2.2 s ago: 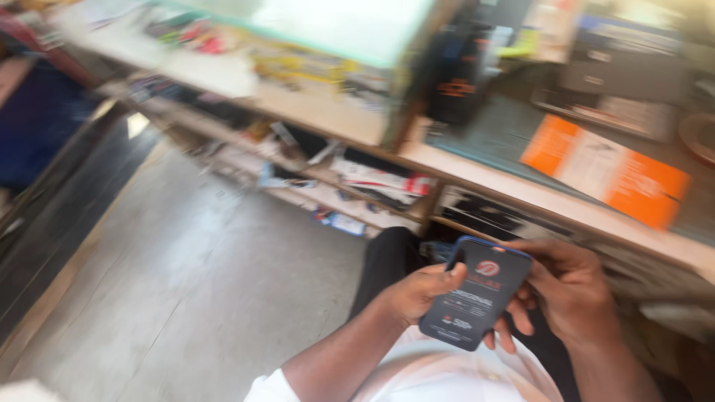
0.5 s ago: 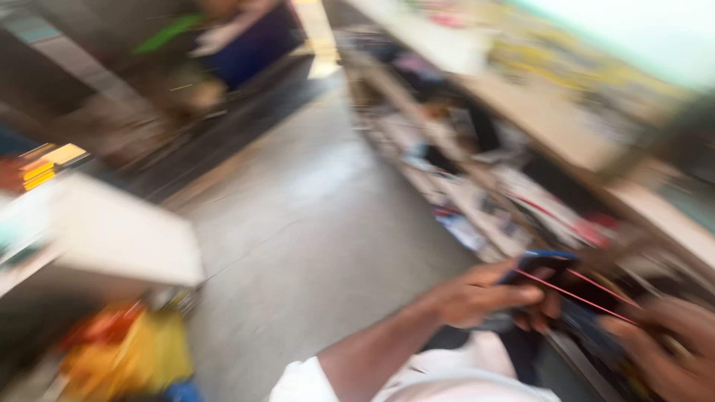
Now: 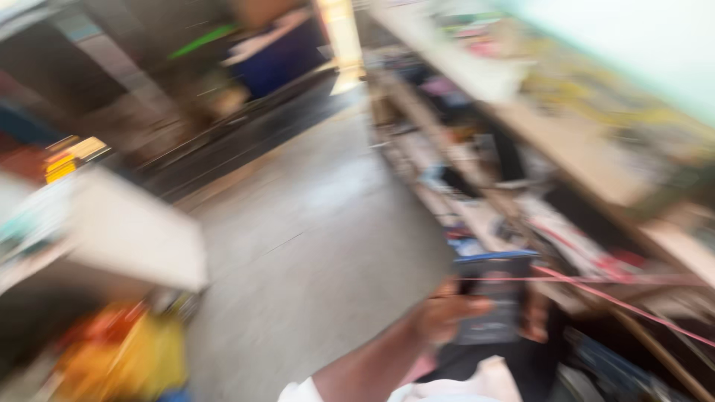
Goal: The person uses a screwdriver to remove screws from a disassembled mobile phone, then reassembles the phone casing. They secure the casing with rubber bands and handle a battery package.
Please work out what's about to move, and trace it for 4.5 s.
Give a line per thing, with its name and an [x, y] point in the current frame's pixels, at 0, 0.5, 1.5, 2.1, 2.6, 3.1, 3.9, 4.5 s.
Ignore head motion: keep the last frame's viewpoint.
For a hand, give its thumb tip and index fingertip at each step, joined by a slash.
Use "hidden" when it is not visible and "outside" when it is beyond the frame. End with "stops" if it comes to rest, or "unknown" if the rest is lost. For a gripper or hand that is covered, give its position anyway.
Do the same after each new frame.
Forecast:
blue phone with Dialax screen film: [492, 297] [549, 397] [524, 377] [525, 381] [528, 378] [522, 375] [529, 391] [525, 383]
pink rubber band: [609, 294] [587, 389] [572, 368] [560, 360] [561, 351] [553, 347] [559, 364] [561, 359]
left hand: [490, 307]/[509, 294] outside/[584, 378] [528, 371]/[574, 382] [524, 339]/[579, 396] [532, 345]/[569, 398] [524, 339]/[561, 394] [520, 321]/[594, 391] [516, 322]/[578, 387]
right hand: outside/[687, 267] outside/[611, 332] outside outside [594, 391]/[614, 381] [589, 388]/[607, 378] outside/[598, 369] [593, 399]/[618, 376]

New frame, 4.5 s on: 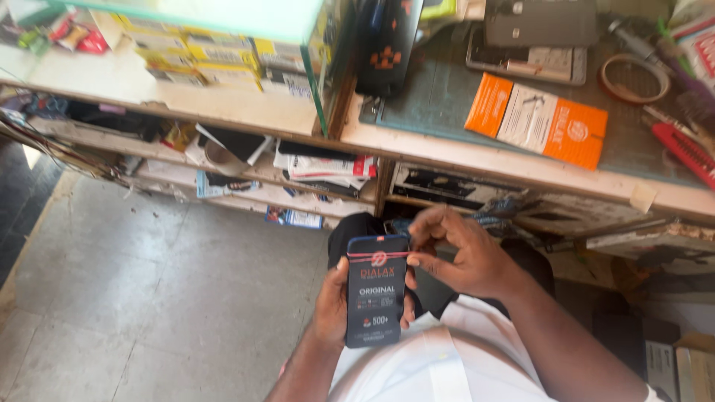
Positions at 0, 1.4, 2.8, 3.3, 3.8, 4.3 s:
blue phone with Dialax screen film: [375, 290] [402, 281] [378, 297] [380, 289] stops
pink rubber band: [379, 256] [416, 269] [387, 256] [384, 245] stops
left hand: [340, 255]/[402, 260] [416, 302]/[411, 251] [346, 254]/[400, 236] [343, 244]/[396, 216] [346, 246]/[402, 223] [344, 242]/[407, 224]
right hand: [409, 263]/[410, 235] [439, 289]/[410, 261] [425, 262]/[431, 257] [427, 263]/[426, 250] [419, 267]/[419, 257] [426, 261]/[425, 249]

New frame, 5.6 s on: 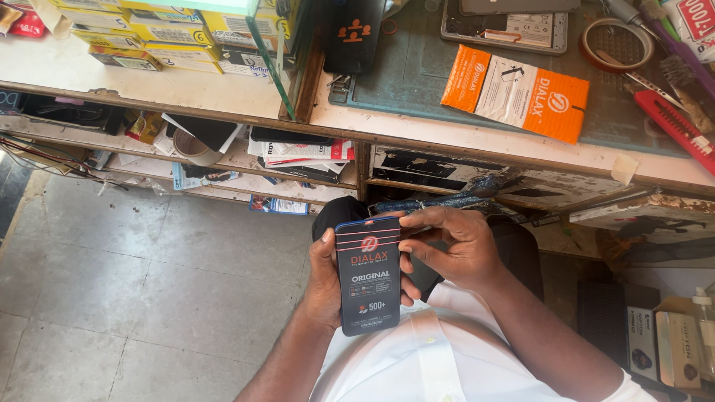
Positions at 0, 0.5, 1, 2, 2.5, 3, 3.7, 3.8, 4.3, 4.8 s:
blue phone with Dialax screen film: [369, 276] [374, 278] [373, 274] [375, 274] [379, 248] [362, 267] [383, 249] [381, 247] [385, 250] [390, 251]
pink rubber band: [368, 238] [375, 236] [372, 230] [376, 229] [378, 217] [361, 224] [392, 230] [388, 227] [390, 230] [395, 232]
left hand: [326, 229]/[399, 216] [333, 221]/[402, 208] [335, 220]/[402, 204] [335, 217]/[398, 202] [372, 273]/[342, 198] [349, 260]/[387, 248] [402, 268]/[372, 199] [402, 264]/[365, 196] [408, 264]/[367, 198] [411, 270]/[372, 200]
right hand: [409, 247]/[406, 225] [415, 231]/[406, 214] [415, 228]/[404, 209] [414, 226]/[404, 206] [395, 235]/[392, 202] [379, 231]/[378, 216] [415, 243]/[416, 238] [416, 241]/[411, 233] [421, 251]/[419, 237] [429, 252]/[428, 243]

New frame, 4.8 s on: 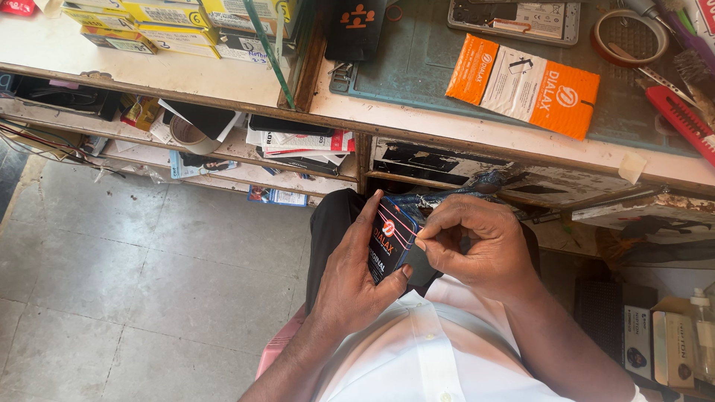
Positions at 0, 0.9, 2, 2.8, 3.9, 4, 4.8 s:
blue phone with Dialax screen film: [389, 246] [388, 242] [384, 238] [381, 237] [381, 234] [382, 234] [412, 263]
pink rubber band: [394, 227] [391, 219] [391, 217] [388, 216] [391, 211] [391, 211] [440, 254]
left hand: [409, 265]/[372, 193] [406, 265]/[359, 188] [406, 261]/[358, 205] [401, 259]/[355, 204] [404, 253]/[357, 199] [404, 253]/[356, 199] [415, 296]/[407, 205]
right hand: [428, 248]/[428, 239] [420, 235]/[421, 209] [419, 237]/[416, 210] [419, 234]/[416, 210] [422, 230]/[419, 206] [423, 229]/[421, 206] [439, 306]/[424, 218]

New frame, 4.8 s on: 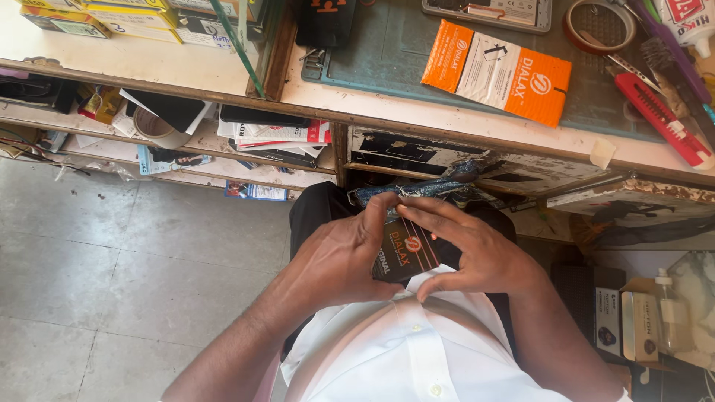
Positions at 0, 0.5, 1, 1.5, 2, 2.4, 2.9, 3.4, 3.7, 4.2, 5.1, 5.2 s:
blue phone with Dialax screen film: [393, 255] [382, 271] [372, 221] [351, 237] [355, 236] [359, 234] [386, 236] [380, 243] [372, 242] [374, 241] [417, 231] [410, 234]
pink rubber band: [420, 245] [427, 256] [416, 242] [367, 265] [369, 269] [374, 269] [395, 272] [386, 277] [382, 280] [381, 279] [420, 272] [412, 276]
yellow rubber band: hidden hidden hidden hidden hidden outside [616, 115] [701, 101] [700, 113] stops
left hand: [396, 287]/[386, 196] [396, 296]/[391, 181] [384, 212]/[364, 152] [367, 228]/[369, 187] [371, 226]/[378, 190] [381, 229]/[387, 186] [415, 239]/[422, 188] [404, 240]/[413, 195] [396, 238]/[405, 197] [395, 238]/[406, 197] [438, 230]/[452, 180] [433, 230]/[453, 198]
right hand: [421, 296]/[404, 209] [416, 291]/[407, 222] [402, 278]/[417, 200] outside/[709, 80] [707, 95]/[701, 99] outside [584, 139]/[592, 129] [701, 114]/[704, 107] [714, 75]/[699, 69] [677, 57]/[669, 58] [486, 201]/[476, 204] [478, 196]/[469, 203]

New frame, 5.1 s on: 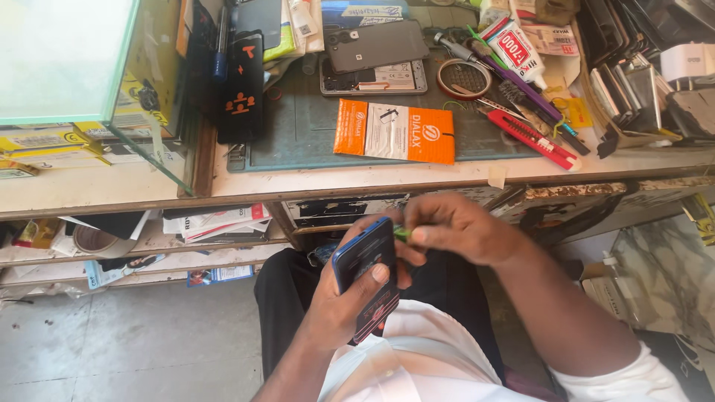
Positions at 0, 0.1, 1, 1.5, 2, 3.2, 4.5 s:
blue phone with Dialax screen film: [366, 277] [362, 281] [324, 277] [359, 296] [336, 276] [327, 307] [341, 285]
pink rubber band: [378, 315] [372, 320] [327, 316] hidden hidden [337, 345] hidden
green rubber band: [403, 234] [398, 233] [377, 276] [385, 284] [342, 289] [368, 278] [350, 283]
left hand: [381, 272]/[388, 222] [378, 273]/[393, 238] [341, 272]/[343, 239] [356, 316]/[361, 266] [350, 292]/[351, 271] [337, 307]/[354, 265] [356, 300]/[352, 279]
right hand: [421, 234]/[415, 237] [413, 231]/[409, 238] [454, 299]/[439, 288] [455, 261]/[377, 208] [376, 295]/[370, 285] [464, 250]/[460, 264] [375, 282]/[377, 270]

